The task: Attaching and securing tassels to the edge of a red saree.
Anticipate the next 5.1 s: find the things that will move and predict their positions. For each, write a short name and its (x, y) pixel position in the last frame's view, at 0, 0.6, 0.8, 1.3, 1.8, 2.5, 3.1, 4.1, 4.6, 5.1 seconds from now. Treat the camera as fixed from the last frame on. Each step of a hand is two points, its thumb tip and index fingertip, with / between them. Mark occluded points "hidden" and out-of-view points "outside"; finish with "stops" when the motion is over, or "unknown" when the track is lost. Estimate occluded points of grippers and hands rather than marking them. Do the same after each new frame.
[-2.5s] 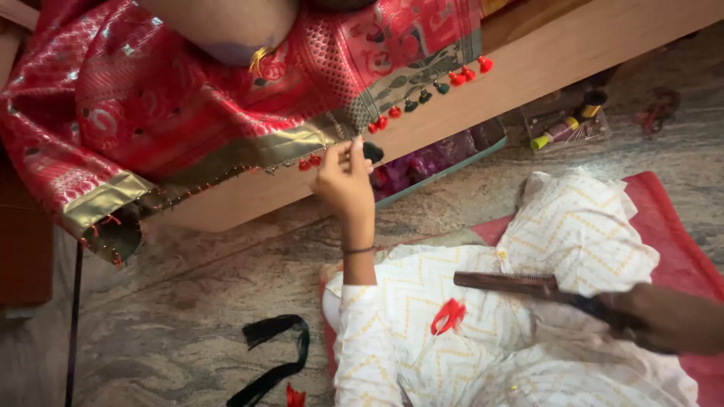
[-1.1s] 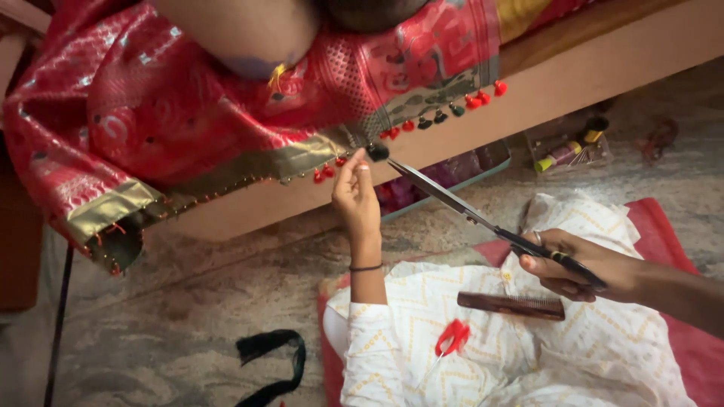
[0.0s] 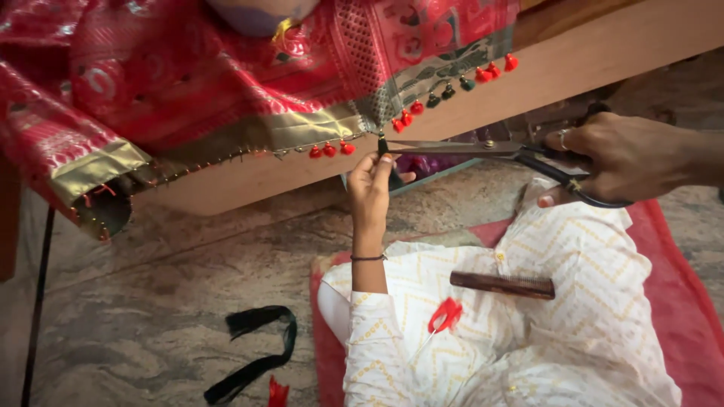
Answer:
black-handled scissors: (520, 155) (541, 154) (526, 148) (493, 153) (495, 151) (548, 359) (544, 336) stops
short dark green thread bundle with needle: (384, 151) (392, 170) (394, 187) (392, 191) (396, 184) (390, 185) (441, 196) (466, 300) (451, 254) (433, 198)
left hand: (386, 156)/(396, 155) (389, 152)/(402, 152) (389, 159)/(402, 155) (383, 164)/(396, 157) (389, 158)/(398, 156) (378, 168)/(388, 161) (379, 173)/(387, 168) (372, 136)/(370, 130) (374, 131)/(374, 122) (367, 136)/(365, 124)
right hand: (545, 204)/(559, 160) (567, 203)/(567, 152) (552, 198)/(557, 136) (520, 196)/(534, 160) (522, 197)/(542, 155) (605, 392)/(587, 363) (458, 201)/(467, 215) (502, 338)/(495, 337) (523, 271)/(505, 270) (439, 167)/(431, 155)

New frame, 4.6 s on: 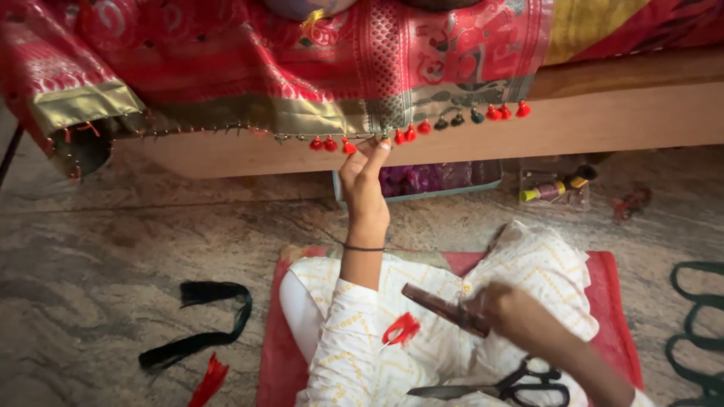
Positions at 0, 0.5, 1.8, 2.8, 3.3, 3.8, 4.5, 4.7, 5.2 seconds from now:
short dark green thread bundle with needle: (423, 280) (421, 222) hidden hidden (371, 156) (385, 220) (545, 267) (519, 263) (442, 249)
left hand: (383, 144)/(385, 135) (375, 147)/(376, 134) (361, 167)/(357, 163) (363, 167)/(360, 163) (369, 166)/(361, 166) (377, 181)/(387, 167) (368, 150)/(369, 146) stops
right hand: (486, 314)/(469, 308) (434, 194)/(430, 181) (385, 157)/(379, 149) (385, 155)/(380, 149) (377, 156)/(379, 145) (394, 173)/(397, 175) (533, 296)/(529, 298) (509, 271)/(504, 266) (451, 243)/(447, 236)

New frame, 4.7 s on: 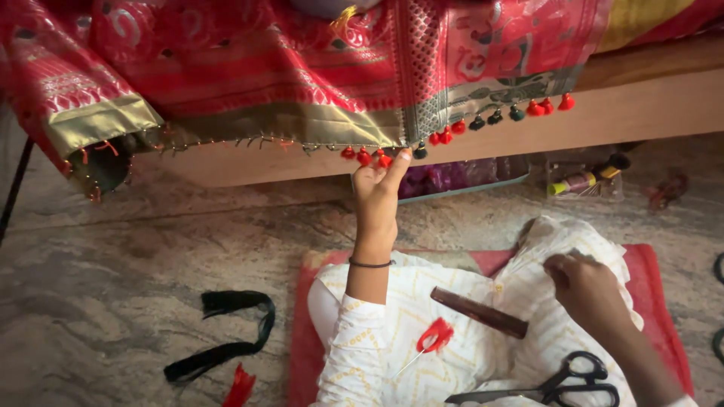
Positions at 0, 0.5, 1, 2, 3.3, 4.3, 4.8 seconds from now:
short dark green thread bundle with needle: (565, 262) (486, 254) (429, 193) (412, 173) (412, 171) (411, 191) (414, 195)
left hand: (404, 154)/(405, 150) (401, 151)/(401, 147) (404, 155)/(406, 150) (399, 170)/(398, 165) (401, 172)/(400, 166) (400, 152)/(406, 145) (405, 170)/(406, 161)
right hand: (555, 271)/(548, 266) (495, 246)/(490, 239) (422, 164)/(418, 150) (419, 155)/(412, 151) (419, 156)/(414, 153) (422, 168)/(417, 163) (421, 168)/(419, 162)

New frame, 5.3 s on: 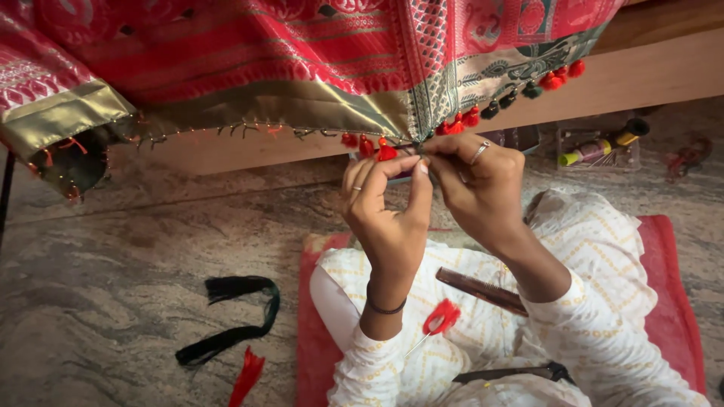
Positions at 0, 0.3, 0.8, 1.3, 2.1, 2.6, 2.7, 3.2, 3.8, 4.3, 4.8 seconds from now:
short dark green thread bundle with needle: (421, 153) (421, 154) (423, 155) (429, 155) (439, 154) (430, 162) (429, 160) (439, 155) (427, 167) (423, 149) (421, 148)
left hand: (421, 165)/(413, 163) (422, 166)/(414, 167) (419, 171)/(413, 169) (447, 170)/(450, 137) (422, 154)/(448, 126) (426, 157)/(455, 125) (426, 159)/(454, 122) (432, 149)/(452, 116) (423, 153)/(443, 122) (418, 160)/(440, 159) (416, 160)/(437, 161)
right hand: (431, 154)/(429, 146) (430, 153)/(428, 146) (428, 155)/(436, 144) (448, 161)/(453, 152) (456, 114)/(451, 109) (469, 115)/(465, 110) (466, 108)/(464, 100) (456, 124)/(446, 126) (455, 95)/(448, 89) (440, 52)/(440, 49) (446, 59)/(447, 53)

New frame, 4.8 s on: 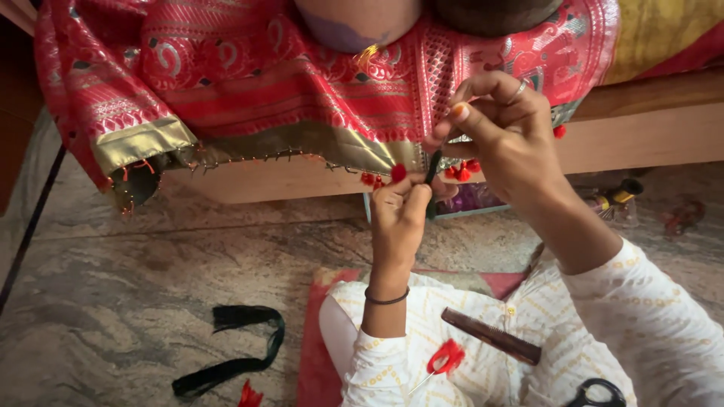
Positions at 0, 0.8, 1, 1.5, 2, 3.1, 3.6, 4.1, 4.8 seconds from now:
short dark green thread bundle with needle: (432, 175) (434, 175) (433, 172) (433, 168) (431, 208) (440, 194) (438, 189) (444, 184) (451, 189)
left hand: (427, 186)/(444, 188) (424, 196)/(445, 186) (425, 192)/(446, 187) (426, 188)/(444, 183) (424, 188)/(412, 194) (431, 174)/(447, 170) (432, 179)/(421, 180) (441, 189)/(438, 181) (430, 168)/(446, 169)
right hand: (456, 107)/(457, 103) (463, 100)/(467, 92) (461, 100)/(464, 94) (463, 104)/(461, 97) (445, 288)/(435, 275) (447, 194)/(436, 202) (440, 196)/(426, 199) (447, 195)/(433, 197) (474, 199)/(454, 223)

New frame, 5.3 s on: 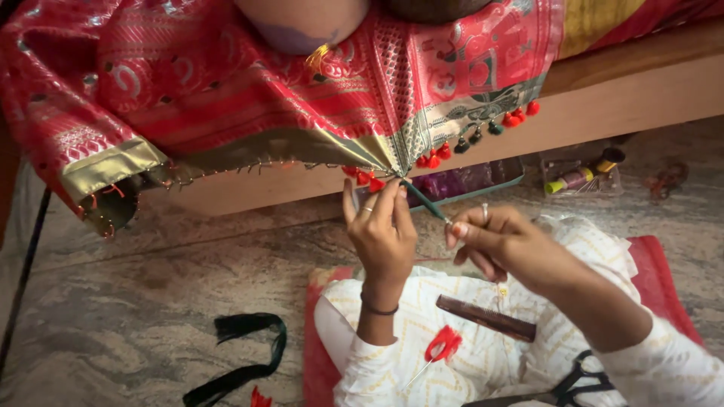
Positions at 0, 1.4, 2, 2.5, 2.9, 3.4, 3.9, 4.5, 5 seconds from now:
brown comb: (486, 318) (486, 318) (460, 309) (476, 204) (515, 170) (479, 200) (483, 204) (479, 220) (482, 317)
short dark green thread bundle with needle: (425, 200) (393, 184) (398, 197) (396, 202) (401, 201) (397, 190) (398, 199) (397, 199) (397, 184)
left hand: (398, 191)/(400, 177) (370, 183)/(386, 175) (388, 179)/(399, 174) (390, 182)/(401, 174) (390, 181)/(403, 176) (392, 183)/(400, 177) (392, 185)/(398, 182) (390, 185)/(396, 182) (400, 193)/(409, 191)
right hand: (458, 227)/(452, 248) (397, 193)/(387, 198) (461, 298)/(453, 270) (488, 219)/(471, 189) (462, 196)/(429, 183) (450, 183)/(439, 182) (448, 191)/(438, 191) (444, 211)/(429, 209) (444, 203)/(439, 196)

